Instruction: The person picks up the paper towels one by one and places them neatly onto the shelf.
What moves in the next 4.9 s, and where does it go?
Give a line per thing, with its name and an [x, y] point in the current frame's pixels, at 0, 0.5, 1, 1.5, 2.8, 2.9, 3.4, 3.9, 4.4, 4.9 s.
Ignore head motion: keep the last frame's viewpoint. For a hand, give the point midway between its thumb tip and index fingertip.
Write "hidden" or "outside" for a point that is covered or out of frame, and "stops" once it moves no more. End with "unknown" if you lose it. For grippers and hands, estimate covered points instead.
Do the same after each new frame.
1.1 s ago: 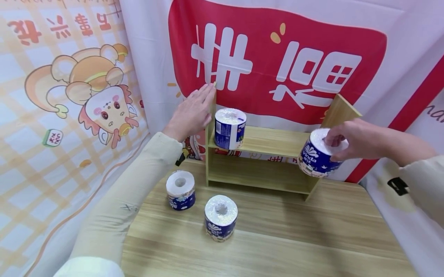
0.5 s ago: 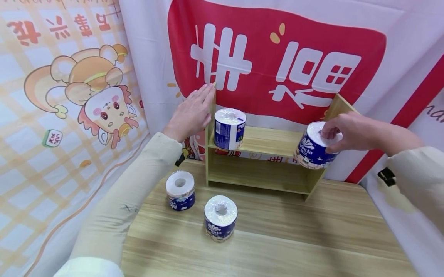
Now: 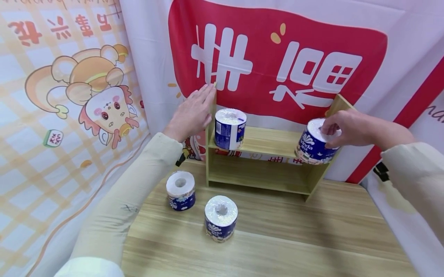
right hand: [318, 141] [315, 138] [313, 137] [313, 136] [314, 132] [315, 130] [326, 119] [339, 110] [338, 107] [338, 111]

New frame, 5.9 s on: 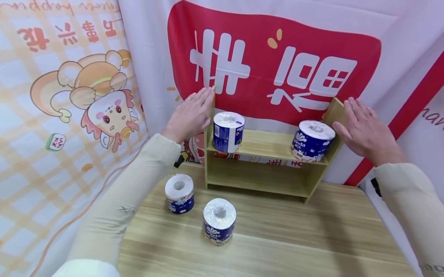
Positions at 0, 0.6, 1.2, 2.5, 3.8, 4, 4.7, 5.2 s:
left hand: [209, 107] [208, 108] [207, 120] [210, 179] [217, 219] [217, 221] [217, 224] [217, 225]

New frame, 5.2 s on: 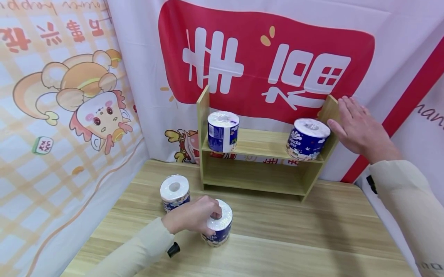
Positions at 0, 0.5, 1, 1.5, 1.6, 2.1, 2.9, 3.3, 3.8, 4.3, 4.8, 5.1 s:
blue-wrapped paper roll: [216, 223] [217, 222] [217, 222] [217, 223] [217, 223] [219, 222] [220, 216] [224, 213] [231, 204] [241, 197] [247, 191] [252, 188]
left hand: [212, 226] [212, 226] [211, 224] [212, 224] [212, 224] [214, 223] [217, 217] [221, 214] [229, 206] [239, 198] [245, 191] [251, 187]

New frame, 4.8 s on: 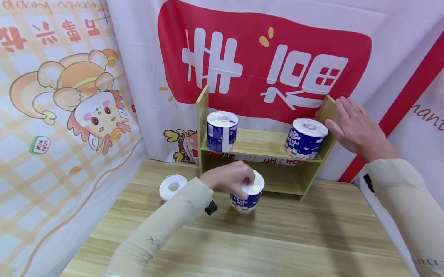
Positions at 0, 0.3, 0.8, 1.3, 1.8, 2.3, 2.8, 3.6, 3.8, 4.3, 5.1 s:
blue-wrapped paper roll: [246, 191] [251, 187] [258, 185] [263, 182] [264, 181] [266, 180] [268, 177] stops
left hand: [245, 190] [250, 186] [257, 185] [263, 182] [264, 181] [264, 180] [267, 177] [268, 176] [268, 175] [270, 174] [271, 172]

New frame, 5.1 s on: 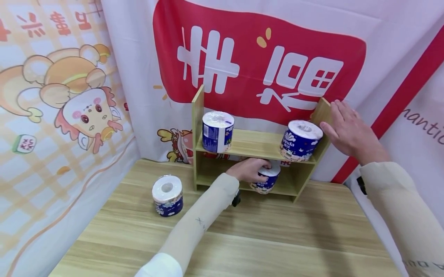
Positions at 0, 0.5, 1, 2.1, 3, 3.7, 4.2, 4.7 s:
left hand: [266, 174] [265, 175] [260, 177] [235, 180] [200, 183] [175, 189] [164, 195] [165, 198]

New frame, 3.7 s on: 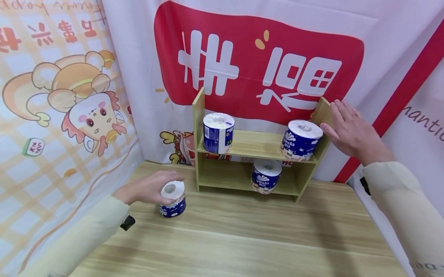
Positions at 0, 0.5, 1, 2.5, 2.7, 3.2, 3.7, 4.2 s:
left hand: [177, 189] [166, 196] [168, 198] [170, 199] stops

